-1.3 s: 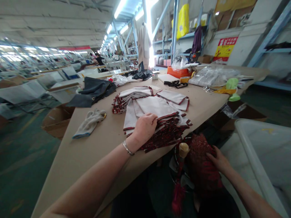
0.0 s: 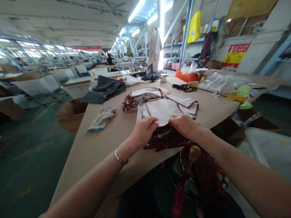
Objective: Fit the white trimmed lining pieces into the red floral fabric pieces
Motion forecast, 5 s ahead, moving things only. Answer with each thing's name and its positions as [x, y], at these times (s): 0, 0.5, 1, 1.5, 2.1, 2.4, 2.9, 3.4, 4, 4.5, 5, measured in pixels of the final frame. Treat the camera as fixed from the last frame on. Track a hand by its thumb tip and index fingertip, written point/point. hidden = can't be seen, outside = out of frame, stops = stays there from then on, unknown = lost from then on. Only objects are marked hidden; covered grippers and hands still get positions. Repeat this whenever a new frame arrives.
red floral pouch with white lining: [162, 112] [159, 112] [162, 108] [164, 103] [210, 151] [230, 201] [196, 150] [190, 164] [189, 149] [193, 153] [237, 139]
left hand: [157, 124]/[159, 122] [161, 128]/[159, 121] [151, 112]/[157, 112] [148, 109]/[152, 109] [194, 143]/[191, 143] [223, 195]/[214, 202] [187, 142]/[186, 146] [183, 161]/[184, 162] [181, 143]/[179, 145] [181, 154]/[178, 155] [149, 131]/[151, 126]
right hand: [171, 124]/[171, 127] [164, 126]/[168, 125] [175, 115]/[171, 112] [173, 104]/[166, 104] [223, 180]/[219, 173] [243, 201]/[231, 200] [199, 136]/[198, 142] [187, 162]/[185, 166] [195, 153]/[190, 154] [199, 156]/[194, 152] [227, 137]/[225, 140]

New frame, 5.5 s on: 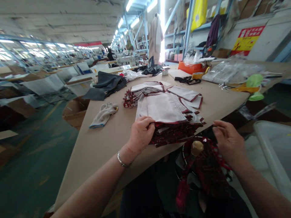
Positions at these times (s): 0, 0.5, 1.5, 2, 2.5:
red floral pouch with white lining: [165, 109] [168, 105] [202, 142] [229, 170] [213, 187]
left hand: [152, 123]/[157, 123] [152, 118]/[156, 119] [177, 113]/[174, 109] [227, 177]/[234, 168] [203, 184]/[206, 183]
right hand: [212, 131]/[211, 126] [188, 107]/[182, 98] unknown

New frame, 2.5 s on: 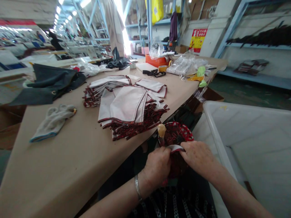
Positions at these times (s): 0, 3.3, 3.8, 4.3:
red floral pouch with white lining: [176, 157] [169, 111] [182, 128] [187, 136]
left hand: [168, 158]/[171, 156] [153, 137]/[156, 129] [105, 123]/[108, 119] [113, 122]/[118, 122]

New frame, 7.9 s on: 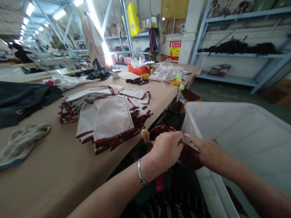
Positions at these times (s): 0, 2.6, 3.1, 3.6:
red floral pouch with white lining: [189, 155] [140, 152] [156, 148] [167, 146]
left hand: [179, 144]/[181, 147] [136, 157]/[135, 155] [125, 159]/[126, 156] [98, 145]/[99, 139]
right hand: [193, 148]/[185, 138] [153, 149]/[153, 141] unknown

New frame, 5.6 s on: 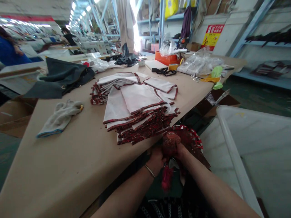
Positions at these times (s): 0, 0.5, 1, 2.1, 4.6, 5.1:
red floral pouch with white lining: hidden [173, 144] [163, 137] [191, 154] stops
red floral pouch with white lining: [140, 98] [140, 98] [140, 98] [140, 97] [177, 144] [163, 143]

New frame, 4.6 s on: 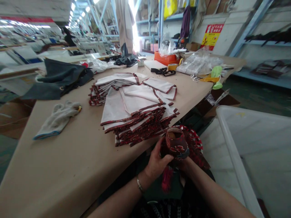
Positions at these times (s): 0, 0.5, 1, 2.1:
red floral pouch with white lining: [176, 145] [162, 145] [222, 101] [187, 149]
left hand: [171, 154]/[166, 138] [148, 153]/[148, 154] [131, 109]/[134, 107] unknown
right hand: [173, 143]/[166, 145] [176, 149]/[173, 141] [227, 92]/[218, 91] [190, 131]/[187, 128]

